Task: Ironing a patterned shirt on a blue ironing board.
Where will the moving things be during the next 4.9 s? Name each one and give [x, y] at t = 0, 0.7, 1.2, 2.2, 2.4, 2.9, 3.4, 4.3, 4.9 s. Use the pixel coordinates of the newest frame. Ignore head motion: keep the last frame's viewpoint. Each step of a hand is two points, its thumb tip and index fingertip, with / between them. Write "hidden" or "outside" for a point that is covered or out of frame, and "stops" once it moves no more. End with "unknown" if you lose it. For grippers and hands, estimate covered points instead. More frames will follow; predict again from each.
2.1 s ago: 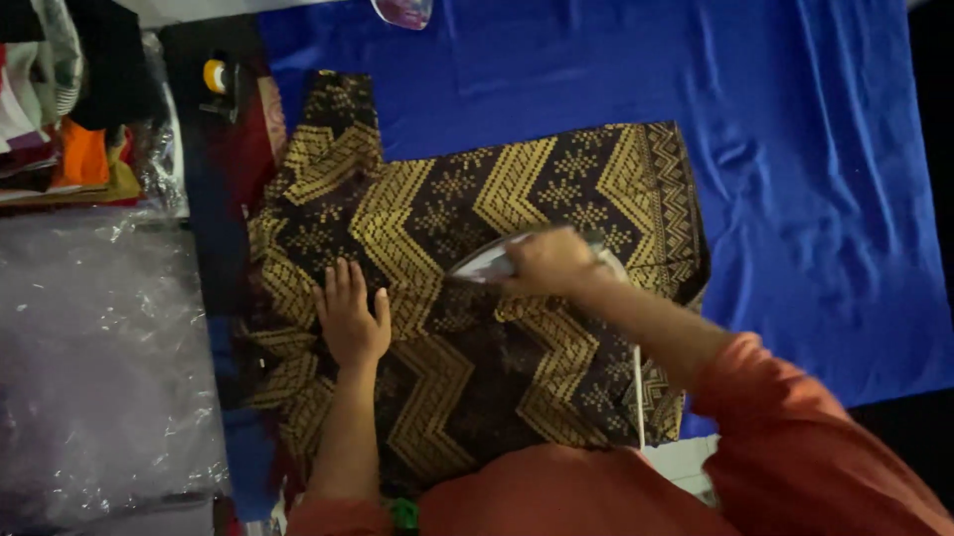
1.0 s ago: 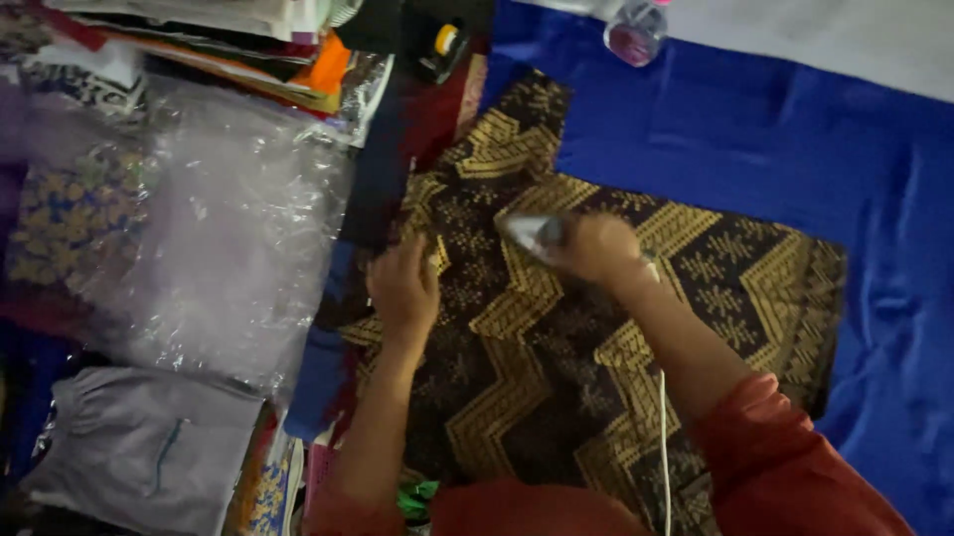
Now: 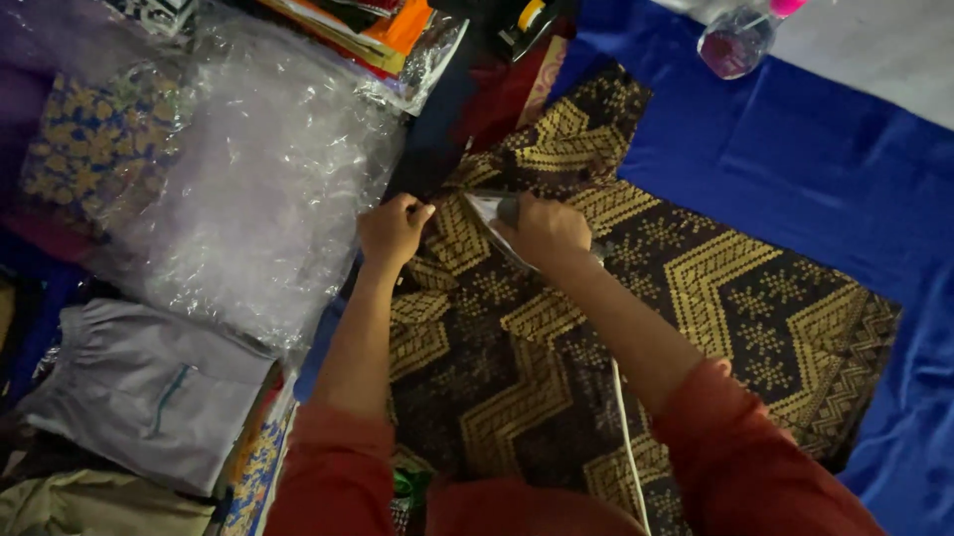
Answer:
electric clothes iron: [522, 228] [537, 209] [590, 195] [616, 188] [606, 182] [581, 137] [639, 74] [606, 105] [647, 56]
black and gold patterned shirt: [589, 350] [588, 344] [600, 331] [612, 323] stops
left hand: [433, 206]/[415, 207] [436, 204]/[421, 207] [464, 153]/[459, 150] [556, 107]/[556, 81] [515, 203]/[503, 170] [510, 218]/[493, 178] stops
right hand: [490, 224]/[522, 207] [505, 207]/[542, 198] [566, 183]/[599, 182] [576, 178]/[607, 179] [576, 175]/[604, 174] [551, 122]/[580, 116] [613, 45]/[656, 47] [570, 97]/[596, 86] [636, 13]/[674, 17]

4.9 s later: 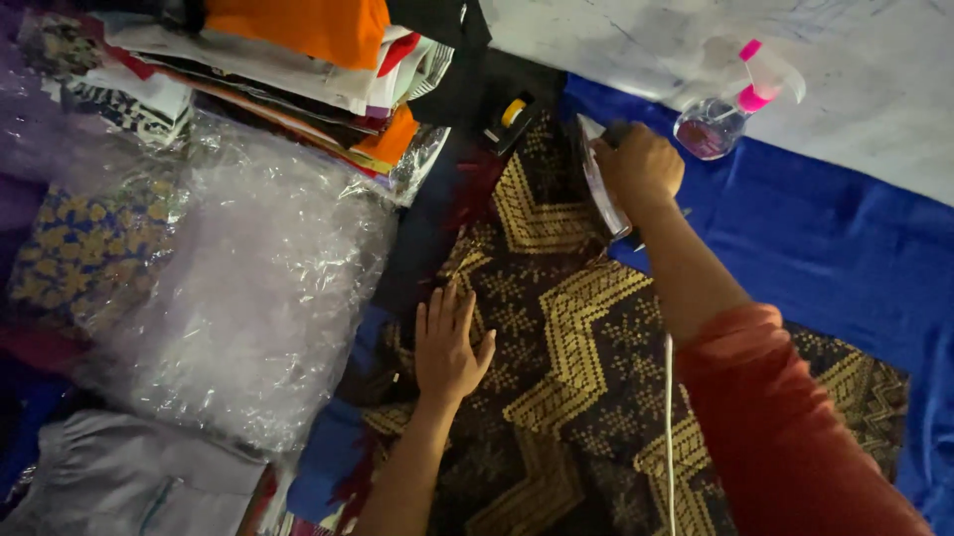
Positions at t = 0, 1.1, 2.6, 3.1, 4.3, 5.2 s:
electric clothes iron: [611, 179] [588, 200] [593, 191] [596, 190] [590, 192] [536, 348]
black tape dispenser with yellow tape: [511, 121] [511, 121] [586, 79] [634, 111] [633, 142] [633, 142]
left hand: [491, 329]/[469, 292] [495, 162]/[461, 126] [561, 96]/[558, 47] [615, 118]/[600, 92] [490, 328]/[457, 293] [471, 419]/[446, 376]
right hand: [597, 144]/[632, 146] [555, 177]/[599, 172] [562, 171]/[598, 177] [561, 171]/[599, 176] [562, 176]/[596, 171] [510, 356]/[536, 336]

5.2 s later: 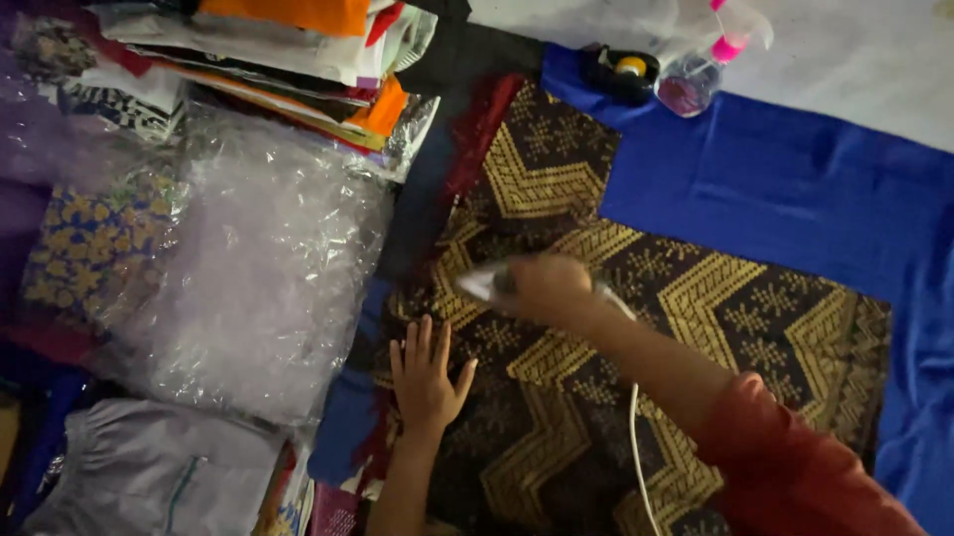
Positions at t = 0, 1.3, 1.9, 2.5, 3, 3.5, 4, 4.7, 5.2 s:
electric clothes iron: [529, 289] [801, 393] [738, 431] [822, 452] [630, 335] [883, 419] [869, 503] outside outside
left hand: [474, 360]/[447, 321] [489, 376]/[461, 338] [537, 396]/[504, 347] [531, 394]/[498, 348] [522, 397]/[493, 349] [516, 390]/[491, 341] [509, 385]/[483, 341] stops
right hand: [505, 297]/[530, 280] [796, 373]/[796, 367] [724, 411]/[757, 414] [815, 433]/[818, 427] [612, 320]/[629, 320] [883, 389]/[920, 408] [865, 467]/[886, 474] outside outside

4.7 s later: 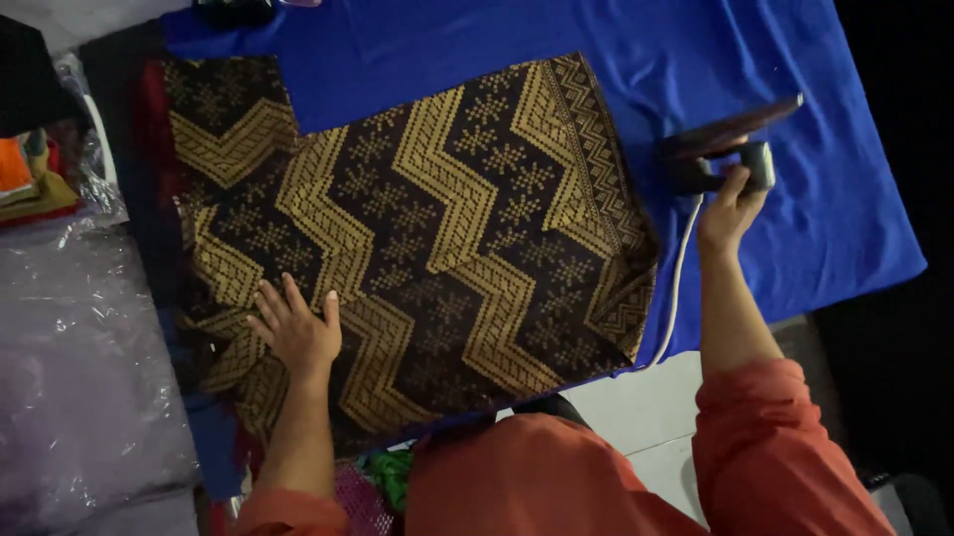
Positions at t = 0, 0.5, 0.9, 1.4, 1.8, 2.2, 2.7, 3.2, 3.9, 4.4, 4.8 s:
electric clothes iron: [726, 149] [751, 135] stops
black and gold patterned shirt: [410, 265] [410, 265] [410, 265] [410, 265] [436, 266] [432, 267] [438, 271] [404, 282] [403, 268] [390, 236] [372, 220]
left hand: [330, 292]/[282, 272] [331, 289]/[281, 269] [324, 307]/[272, 290] [233, 376]/[202, 379] [215, 332]/[185, 343] [203, 314]/[203, 321] [264, 313]/[230, 315] [203, 325]/[203, 318] [137, 284]/[86, 311] [23, 227]/outside outside
right hand: [744, 160]/[744, 150] [691, 183]/[718, 189] [628, 273]/[642, 269] [642, 229]/[686, 209] [641, 196]/[685, 179] [646, 185]/[671, 181] [642, 185]/[663, 177] [677, 155]/[667, 150] [684, 94]/[705, 85] [799, 27]/[785, 19] [821, 4]/[807, 3]

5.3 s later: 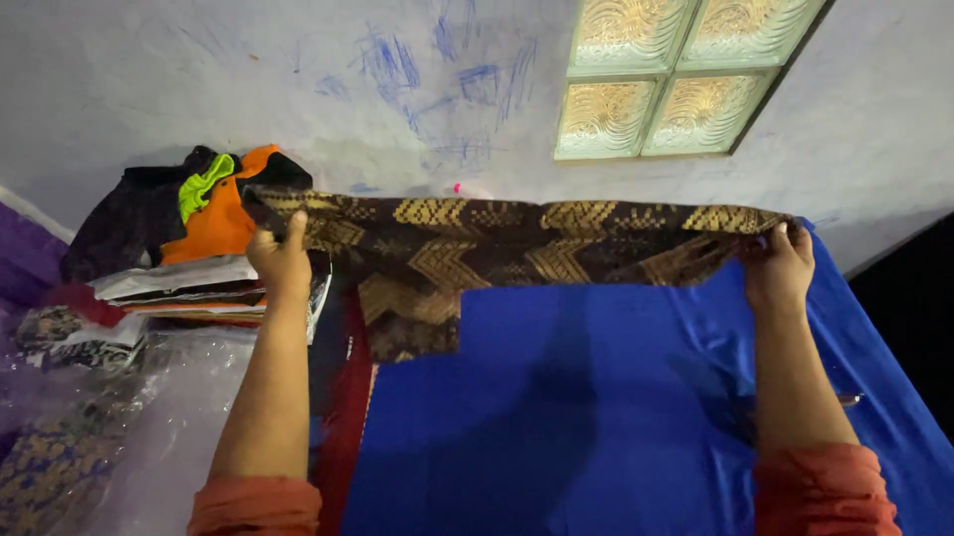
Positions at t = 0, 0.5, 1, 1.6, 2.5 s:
black and gold patterned shirt: [514, 241] [506, 323] [505, 337] [484, 329] [474, 303]
left hand: [304, 213]/[297, 213] [331, 353]/[328, 343] [284, 344]/[292, 335] [356, 281]/[324, 264] [343, 262]/[334, 265]
right hand: [781, 223]/[778, 213] [693, 353]/[696, 335] [661, 334]/[681, 324] [554, 293]/[553, 274] [558, 286]/[562, 272]

